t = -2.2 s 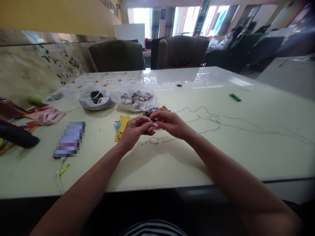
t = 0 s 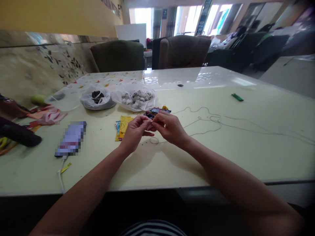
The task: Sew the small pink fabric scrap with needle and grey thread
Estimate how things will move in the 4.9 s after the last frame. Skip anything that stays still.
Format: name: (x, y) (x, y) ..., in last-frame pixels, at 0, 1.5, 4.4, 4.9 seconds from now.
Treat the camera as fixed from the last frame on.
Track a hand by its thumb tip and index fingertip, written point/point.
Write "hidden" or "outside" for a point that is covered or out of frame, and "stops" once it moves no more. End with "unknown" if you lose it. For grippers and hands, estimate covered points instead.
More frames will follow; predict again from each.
right hand: (152, 122)/(156, 127) (153, 121)/(156, 125) outside outside

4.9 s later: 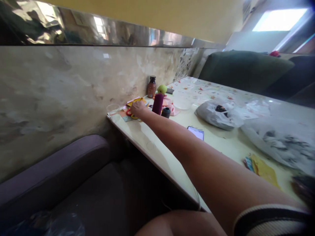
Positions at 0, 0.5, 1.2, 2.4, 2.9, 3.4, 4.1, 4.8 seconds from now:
dark thread snips: hidden (257, 124) outside outside outside outside outside hidden
grey thread: hidden (223, 169) outside outside outside outside outside outside
right hand: (134, 110)/(133, 111) (233, 124)/(233, 119) outside outside outside outside outside outside

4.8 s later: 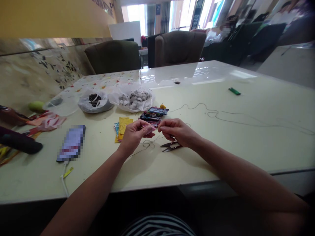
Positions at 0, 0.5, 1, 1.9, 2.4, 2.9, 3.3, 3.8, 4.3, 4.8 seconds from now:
small pink fabric scrap: (150, 130) (153, 134) (147, 130) (145, 129) (147, 128) (148, 129) (149, 130) (141, 124) (142, 123) (140, 121)
dark thread snips: (172, 146) (172, 146) (171, 146) (171, 132) (164, 141) (164, 139) (164, 138) (177, 120) (172, 137) (174, 154)
left hand: (155, 126)/(152, 128) (160, 131)/(155, 133) (150, 125)/(147, 129) (148, 124)/(146, 127) (149, 125)/(146, 127) (150, 126)/(147, 128) (152, 128)/(148, 129) (146, 120)/(143, 122) (145, 120)/(143, 122) (142, 119)/(139, 120)
right hand: (159, 129)/(160, 132) (159, 129)/(161, 134) (182, 148)/(175, 146) (174, 125)/(165, 134) (161, 135)/(159, 142) (161, 132)/(161, 139) (161, 132)/(161, 139) (177, 121)/(181, 127) (169, 132)/(169, 141) (174, 152)/(185, 159)

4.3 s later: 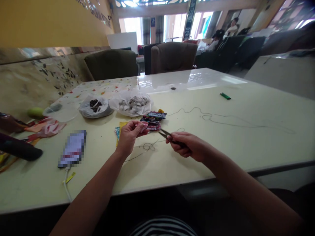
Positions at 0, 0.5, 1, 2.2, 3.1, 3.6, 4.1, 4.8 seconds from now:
small pink fabric scrap: (143, 127) (142, 125) (145, 127) (147, 129) (150, 130) (145, 128) (148, 129) (150, 131)
dark thread snips: (172, 139) (173, 155) (164, 141) (162, 138) (163, 137) (190, 131) (194, 135) (194, 135)
left hand: (147, 123)/(144, 125) (143, 123)/(140, 124) (146, 123)/(142, 125) (148, 125)/(145, 127) (152, 128)/(148, 131) (149, 125)/(147, 126) (151, 127)/(149, 127) (155, 131)/(153, 130)
right hand: (169, 134)/(168, 143) (174, 153)/(184, 159) (161, 135)/(158, 143) (157, 131)/(156, 141) (158, 131)/(158, 139) (189, 131)/(191, 133) (159, 131)/(152, 128) (156, 133)/(152, 132)

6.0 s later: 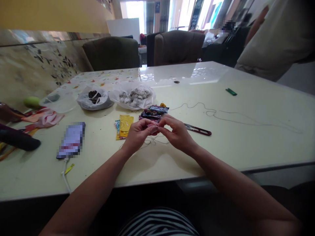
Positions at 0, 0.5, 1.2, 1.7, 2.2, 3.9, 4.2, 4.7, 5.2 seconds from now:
small pink fabric scrap: (154, 129) (128, 110) (134, 114) (139, 118) (139, 119) (145, 123) (145, 122) (147, 123) (149, 123)
grey thread: (152, 140) (148, 141) (149, 140) (150, 138) (150, 139) hidden (223, 136) (219, 134) (219, 134)
left hand: (159, 126)/(156, 126) (128, 105)/(125, 107) (136, 110)/(134, 112) (142, 114)/(140, 115) (143, 116)/(141, 117) (151, 121)/(148, 122) (148, 119)/(146, 119) (153, 121)/(151, 120) (151, 119)/(149, 120)
right hand: (157, 126)/(160, 131) (164, 124)/(163, 128) (160, 132)/(160, 134) (163, 128)/(162, 132) (161, 133)/(162, 134) unknown

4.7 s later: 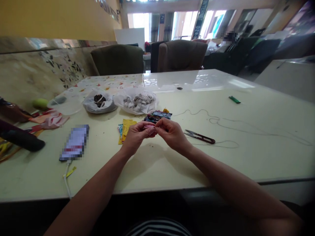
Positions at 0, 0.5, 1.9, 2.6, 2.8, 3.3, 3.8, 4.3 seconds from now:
right hand: (153, 128)/(157, 131) (161, 125)/(162, 129) (160, 127)/(161, 132) stops

